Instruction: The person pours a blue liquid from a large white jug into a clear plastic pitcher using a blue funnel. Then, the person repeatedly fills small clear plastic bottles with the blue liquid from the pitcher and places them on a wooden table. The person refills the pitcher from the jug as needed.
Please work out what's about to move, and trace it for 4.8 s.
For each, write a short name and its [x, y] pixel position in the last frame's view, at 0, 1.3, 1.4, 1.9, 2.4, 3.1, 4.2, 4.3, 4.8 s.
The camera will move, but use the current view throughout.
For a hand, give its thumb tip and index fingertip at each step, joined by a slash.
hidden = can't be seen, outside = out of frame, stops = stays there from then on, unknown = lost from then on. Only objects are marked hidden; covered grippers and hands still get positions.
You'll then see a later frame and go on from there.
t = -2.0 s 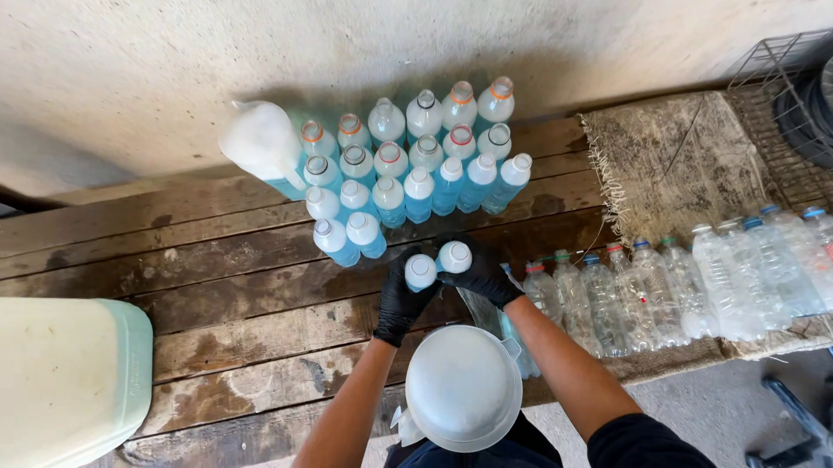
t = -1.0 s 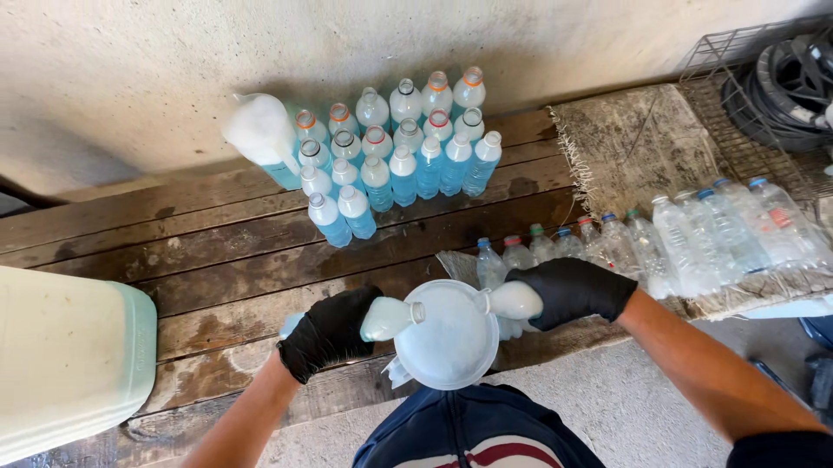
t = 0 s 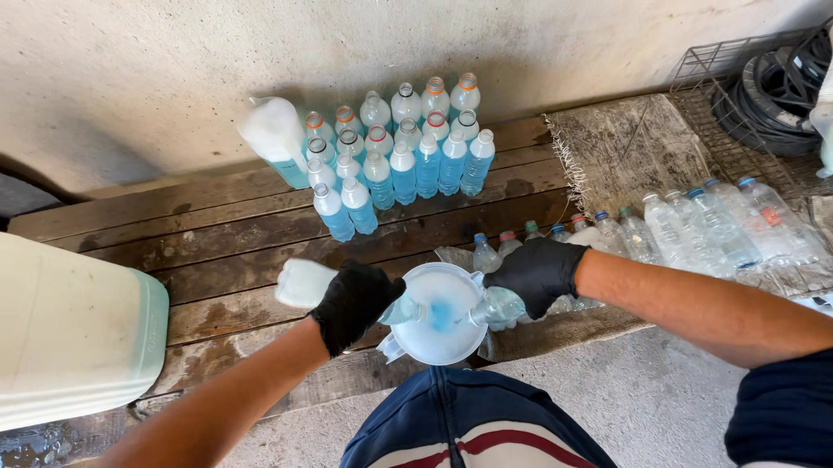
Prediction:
small clear plastic bottle: [346, 296] [399, 247] [402, 243] [392, 250] [367, 261] [394, 287] [619, 261] stops
small clear plastic bottle: [540, 276] [526, 256] [524, 261] [538, 261] [539, 275] [501, 311] [642, 251] stops
left hand: [384, 294]/[388, 294] [438, 272]/[443, 265] [447, 266]/[449, 255] [440, 276]/[437, 260] [394, 286]/[421, 281] [406, 302]/[412, 260] [638, 235]/[594, 224] [634, 238]/[593, 223] [624, 237]/[594, 219]
right hand: [535, 324]/[479, 286] [476, 269]/[468, 260] [477, 274]/[468, 266] [481, 275]/[469, 265] [508, 314]/[473, 271] [495, 342]/[493, 279] [636, 236]/[660, 193] [637, 241]/[659, 196] [666, 246]/[681, 209]

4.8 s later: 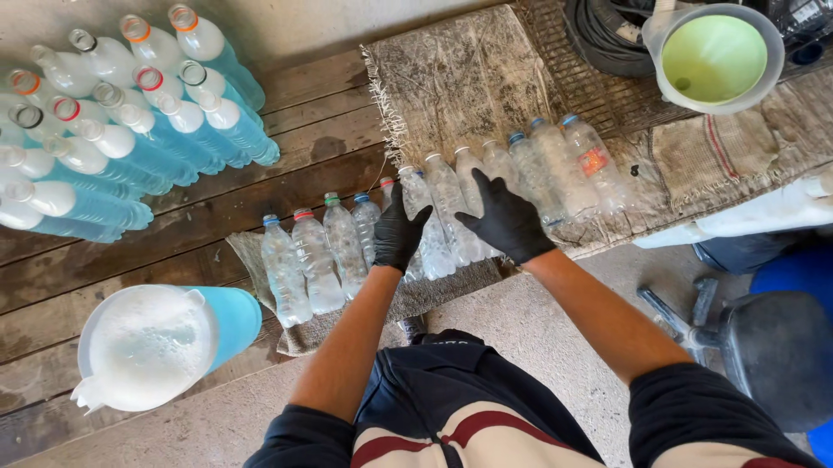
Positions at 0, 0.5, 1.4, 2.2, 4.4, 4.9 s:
large clear plastic pitcher: [161, 343] [161, 343] [180, 339] [172, 330] [155, 329] [39, 311]
left hand: [428, 205]/[400, 184] [404, 229]/[378, 207] [103, 391]/[113, 372] [159, 418]/[156, 399] unknown
right hand: [458, 218]/[475, 170] [479, 219]/[489, 209] [224, 294]/[232, 296] [170, 264]/[183, 264] [211, 357]/[209, 363] [142, 330]/[151, 339]

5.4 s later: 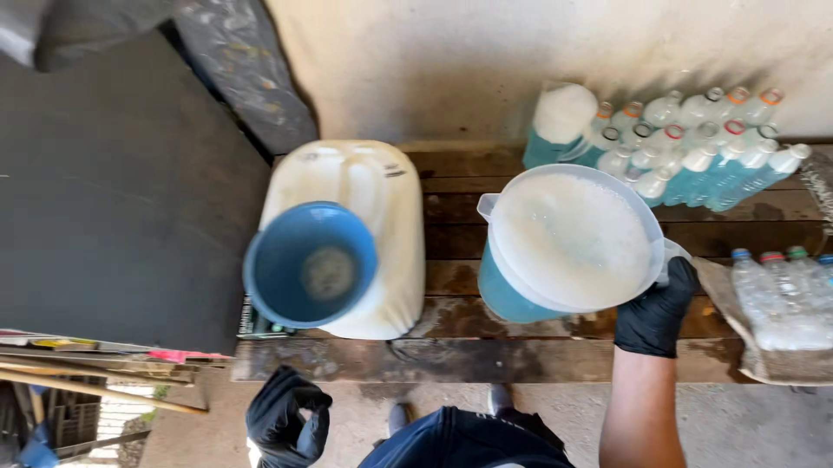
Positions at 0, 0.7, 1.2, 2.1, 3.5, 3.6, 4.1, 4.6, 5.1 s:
large clear plastic pitcher: [570, 243] [508, 268] [494, 241] [478, 236] [472, 235] stops
left hand: [300, 402]/[309, 398] [268, 328]/[243, 249] [273, 316]/[252, 244] [269, 314]/[266, 252] stops
right hand: [677, 264]/[659, 236] [616, 277]/[612, 260] [591, 224]/[594, 204] [566, 229]/[552, 195] [534, 229]/[536, 184] [533, 228]/[534, 184] [531, 225]/[533, 179] [526, 224]/[529, 172] [520, 221]/[526, 167]

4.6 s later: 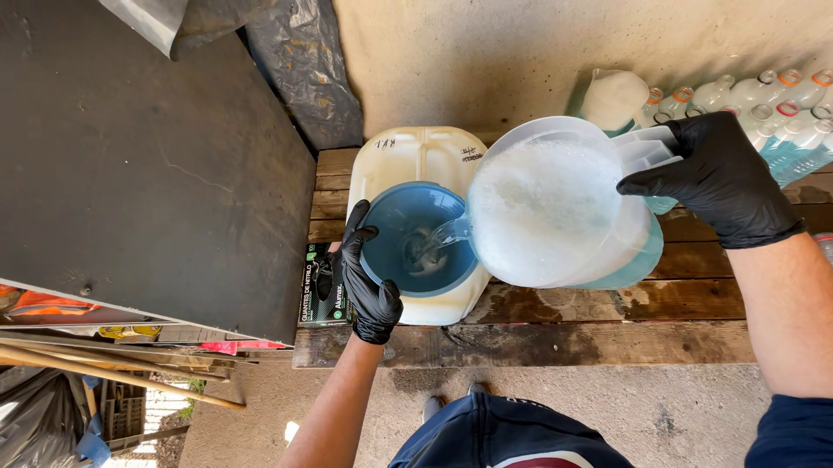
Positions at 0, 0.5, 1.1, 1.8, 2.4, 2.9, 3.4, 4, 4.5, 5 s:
large clear plastic pitcher: [561, 204] [563, 202] [567, 203] [571, 203] [575, 203] [576, 203] [577, 202] [576, 198] [575, 189] [573, 180]
right hand: [623, 192]/[622, 143] [619, 189]/[620, 138] [616, 189]/[620, 140] [616, 189]/[622, 140] [613, 188]/[617, 140] [612, 187]/[616, 137] [609, 186]/[613, 139] [613, 182]/[616, 133] [609, 176]/[620, 124] [604, 179]/[626, 127]

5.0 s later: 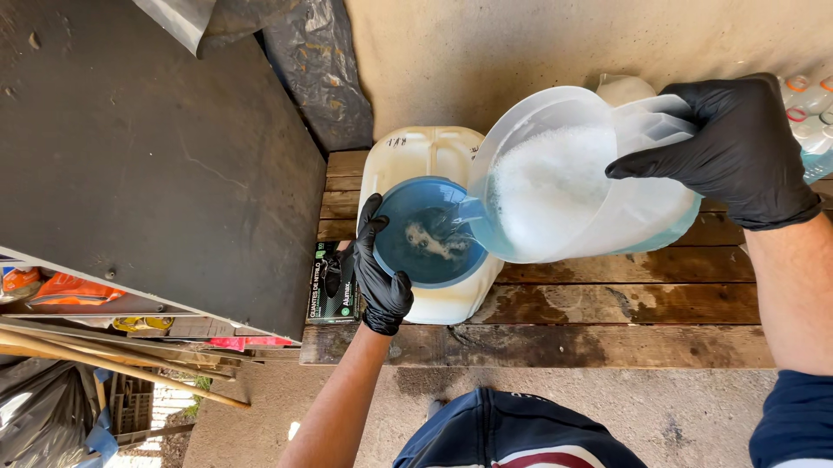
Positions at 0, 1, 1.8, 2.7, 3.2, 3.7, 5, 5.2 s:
large clear plastic pitcher: [582, 175] [580, 167] [575, 164] [571, 157] stops
left hand: [402, 273]/[387, 219] [399, 272]/[386, 219] [399, 273]/[386, 219] [401, 273]/[365, 206] [401, 276]/[372, 211] stops
right hand: [612, 173]/[634, 123] [602, 172]/[650, 124] [590, 171]/[654, 131] [635, 142]/[657, 101] [659, 144]/[667, 92] [607, 159]/[662, 121] [579, 167]/[649, 123] [578, 169]/[650, 124]

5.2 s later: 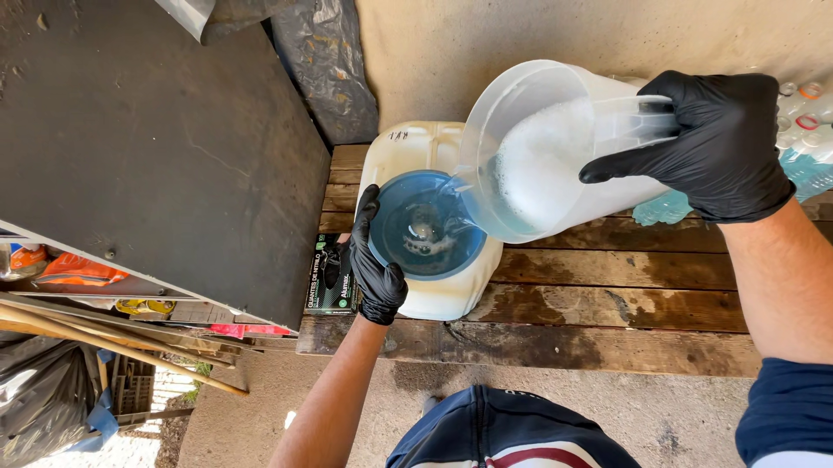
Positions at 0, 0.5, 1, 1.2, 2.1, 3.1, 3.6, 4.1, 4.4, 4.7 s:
large clear plastic pitcher: [568, 152] [565, 154] [562, 155] [563, 153] [561, 149] [564, 140] [564, 139] [563, 133] [562, 127] [551, 121]
right hand: [579, 165]/[654, 122] [569, 173]/[649, 124] [561, 174]/[663, 140] [561, 176]/[663, 140] [546, 194]/[620, 132] [551, 195]/[629, 123] [540, 194]/[628, 133] [534, 198]/[615, 127] [529, 197]/[610, 127] [519, 197]/[591, 125]

